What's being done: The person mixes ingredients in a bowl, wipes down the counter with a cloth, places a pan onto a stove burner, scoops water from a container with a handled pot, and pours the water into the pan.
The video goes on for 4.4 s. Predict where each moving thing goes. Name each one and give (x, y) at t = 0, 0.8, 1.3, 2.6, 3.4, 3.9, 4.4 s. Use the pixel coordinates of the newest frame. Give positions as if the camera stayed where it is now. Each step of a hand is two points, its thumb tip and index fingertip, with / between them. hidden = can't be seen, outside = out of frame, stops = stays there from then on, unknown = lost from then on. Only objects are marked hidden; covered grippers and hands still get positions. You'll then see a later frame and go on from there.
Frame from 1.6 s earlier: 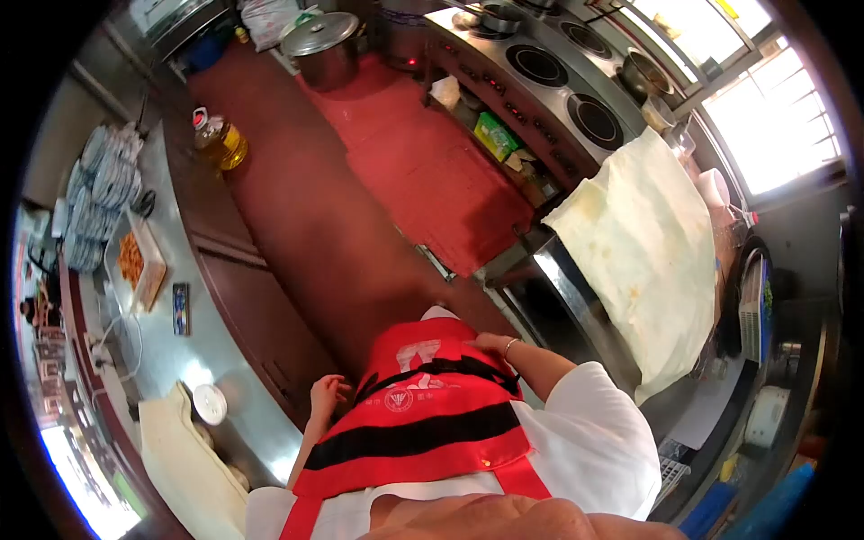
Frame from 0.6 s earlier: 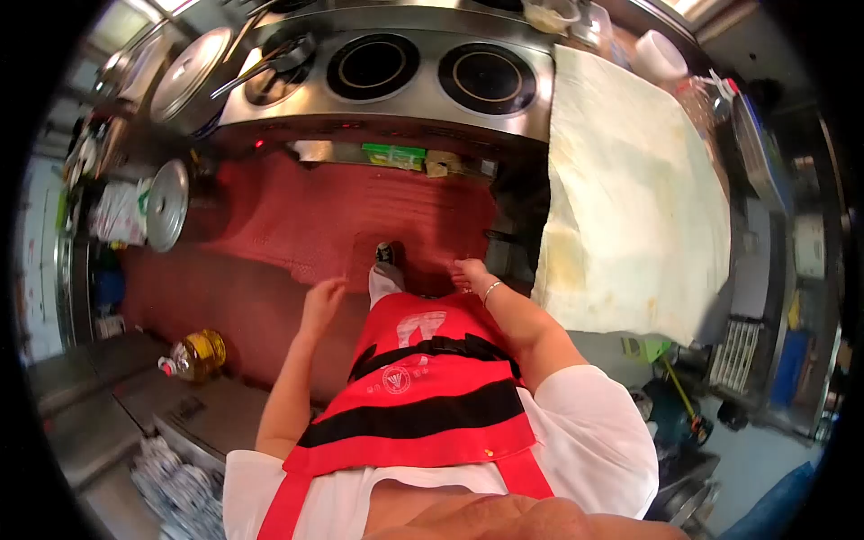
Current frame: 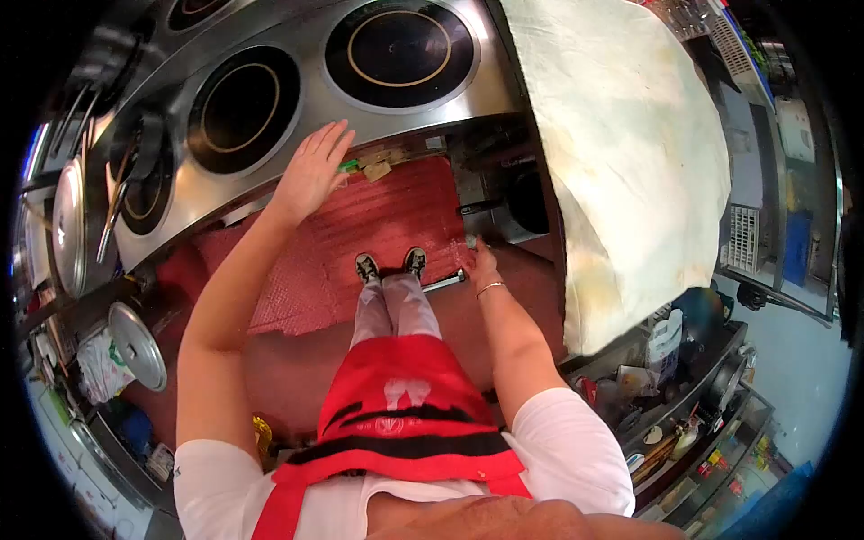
black wok pan: (529, 201) (529, 201) (525, 197) (210, 254) (202, 113) (310, 59) (344, 45)
left hand: (342, 173)/(351, 132) (350, 148)/(371, 121) (347, 145)/(368, 121) (128, 413)/(133, 399) (283, 425)/(288, 424) (279, 405)/(280, 397) (278, 398)/(280, 392)
right hand: (477, 235)/(468, 239) (474, 204)/(467, 210) (491, 229)/(484, 231) (361, 358)/(369, 344) (325, 206)/(338, 197) (409, 198)/(425, 195) (425, 185)/(438, 185)

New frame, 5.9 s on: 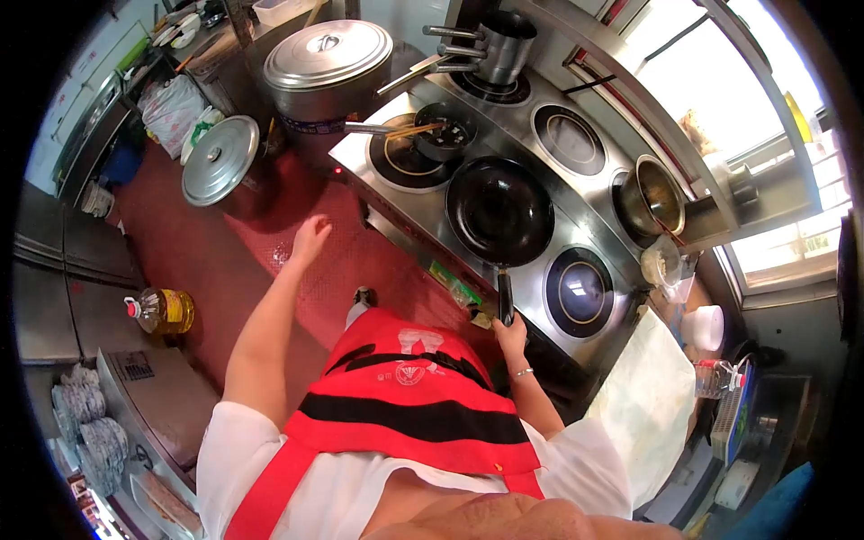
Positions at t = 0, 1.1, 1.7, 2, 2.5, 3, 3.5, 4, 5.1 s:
small saucepan with chopsticks: (443, 132) (441, 127) (435, 130) (425, 136) (427, 128) (427, 128) hidden hidden hidden
left hand: (329, 227)/(325, 217) (364, 145)/(365, 134) (374, 172)/(368, 163) (364, 171)/(356, 169) (294, 336)/(293, 339) (244, 314)/(244, 322) (197, 300)/(204, 306) (120, 265)/(129, 269) (80, 164)/(83, 173)
right hand: (497, 318)/(504, 319) (470, 308)/(479, 318) (480, 312)/(490, 322) (479, 312)/(490, 321) (468, 307)/(491, 320) (303, 259)/(324, 247) (220, 256)/(229, 248) (186, 215)/(194, 214) (122, 155)/(124, 157)

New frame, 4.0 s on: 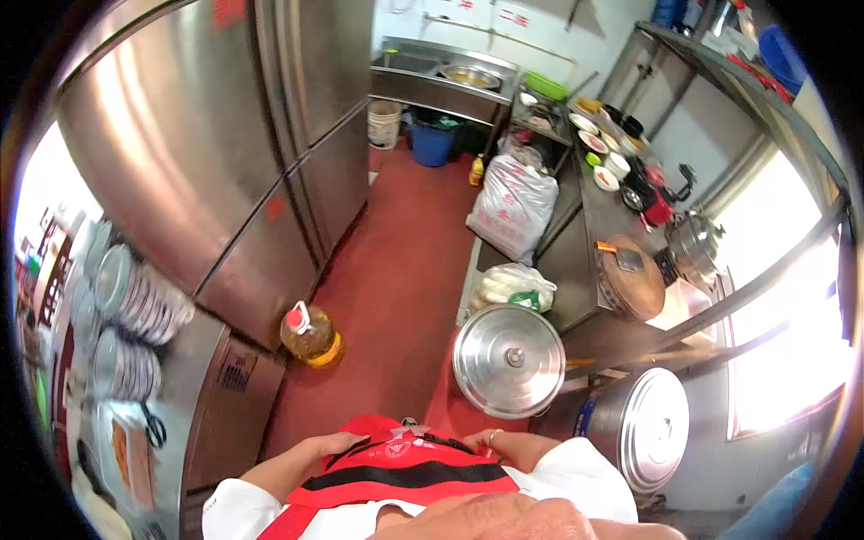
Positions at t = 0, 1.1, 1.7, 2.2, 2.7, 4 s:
long-handled steel scoop pot: hidden hidden (327, 33) (327, 33) (327, 33) (327, 13)
left hand: (368, 439)/(371, 450) (434, 132)/(424, 143) (421, 73)/(421, 75) (390, 61)/(390, 62) (349, 55)/(348, 57) (302, 34)/(302, 35)
right hand: (462, 451)/(465, 450) (465, 199)/(463, 204) (432, 120)/(430, 122) (398, 91)/(398, 93) (350, 51)/(349, 53) (331, 25)/(330, 25)

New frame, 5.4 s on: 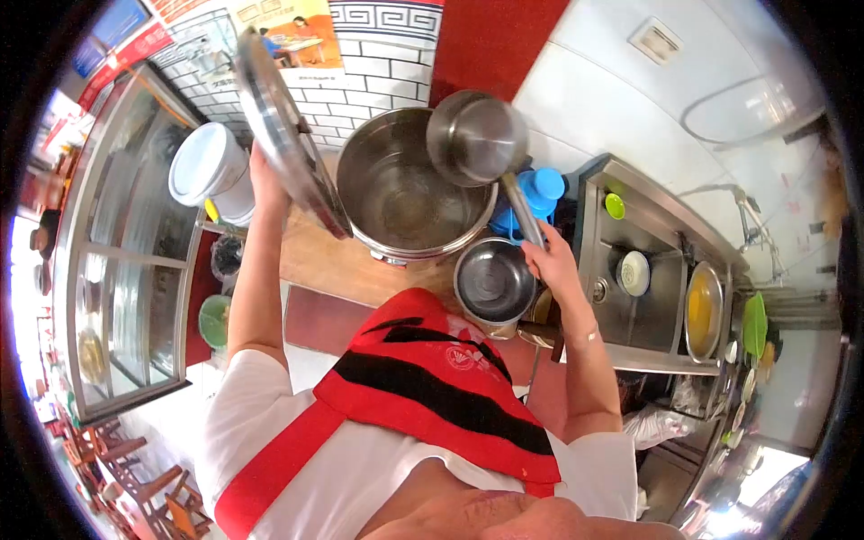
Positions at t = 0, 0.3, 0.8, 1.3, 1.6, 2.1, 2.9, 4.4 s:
long-handled steel scoop pot: (475, 138) (427, 172) (411, 183) (396, 182) (397, 183) (412, 140) (669, 267) (707, 490)
round steel water urn lid: (290, 135) (225, 208) (199, 278) (203, 281) (210, 272) (249, 227) (414, 170) hidden
left hand: (283, 146)/(280, 131) (225, 220)/(224, 206) (196, 284)/(200, 273) (195, 287)/(204, 278) (199, 282)/(210, 272) (236, 242)/(236, 228) (429, 166)/(412, 147) (634, 403)/(630, 398)
right hand: (526, 245)/(532, 224) (461, 208)/(467, 211) (432, 214)/(436, 219) (400, 215)/(402, 221) (411, 212)/(419, 213) (479, 228)/(474, 219) (659, 372)/(659, 353) (669, 500)/(671, 496)

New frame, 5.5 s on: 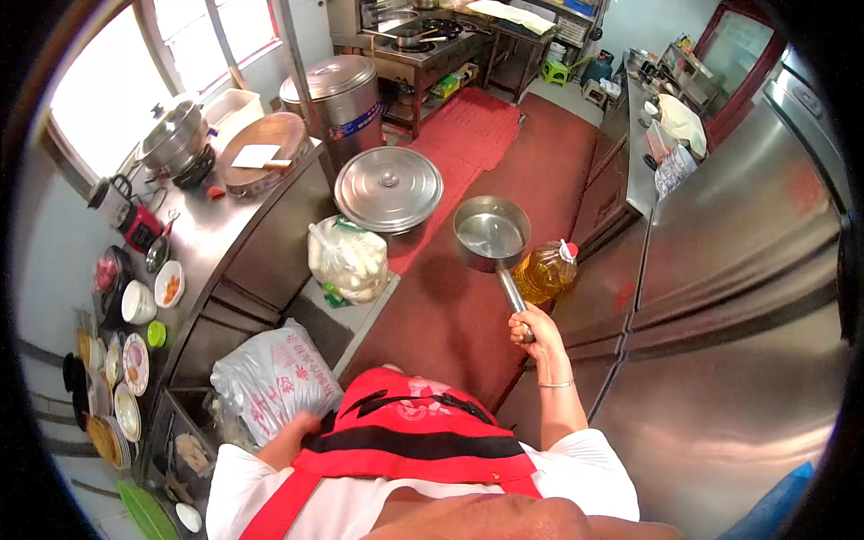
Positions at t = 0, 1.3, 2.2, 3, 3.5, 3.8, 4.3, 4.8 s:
long-handled steel scoop pot: (491, 232) (529, 43) (464, 5) (457, 8) (457, 5) (453, 6) (449, 1) outside
left hand: (320, 412)/(316, 418) (424, 172)/(421, 177) (454, 101)/(456, 104) (468, 98)/(471, 100) (476, 93)/(478, 96) (480, 75)/(481, 78) (491, 85)/(494, 87) (509, 112)/(510, 114)
right hand: (515, 315)/(516, 308) (549, 63)/(550, 65) (481, 13)/(482, 13) (474, 12)/(476, 12) (473, 11)/(474, 10) (471, 13)/(471, 12) (475, 10)/(471, 5) (459, 12)/(465, 13)

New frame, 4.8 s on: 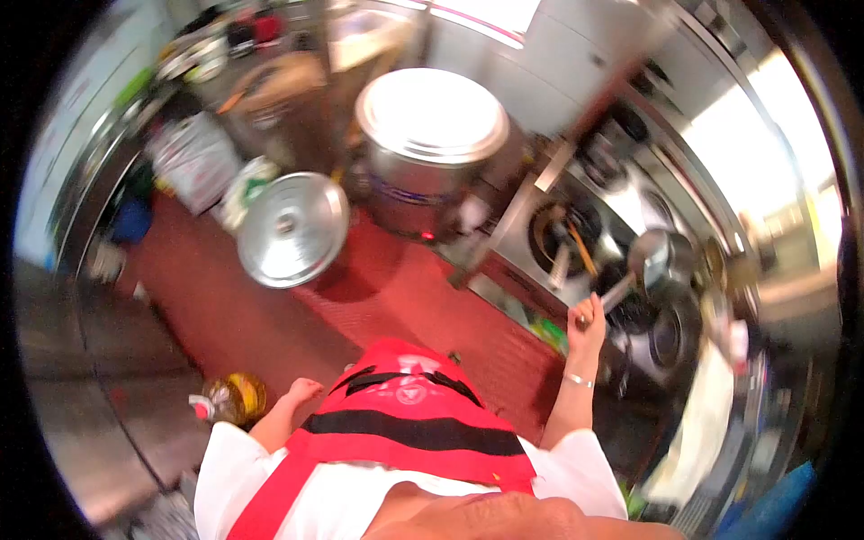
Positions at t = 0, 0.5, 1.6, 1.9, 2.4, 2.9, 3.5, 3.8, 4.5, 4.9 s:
long-handled steel scoop pot: (661, 263) (242, 143) (79, 151) (77, 142) (49, 177) hidden hidden hidden hidden hidden
left hand: (319, 386)/(321, 390) (257, 370)/(261, 370) (147, 348)/(149, 351) (107, 273)/(110, 275) (96, 259)/(98, 262) (73, 279)/(75, 278) (78, 316)/(80, 318) (61, 336)/(63, 339) unknown
right hand: (596, 296)/(596, 313) (254, 239)/(254, 238) (90, 176)/(89, 176) (86, 166)/(85, 166) (60, 184)/(60, 184) (41, 224)/(41, 226) (30, 261)/(30, 263) unknown

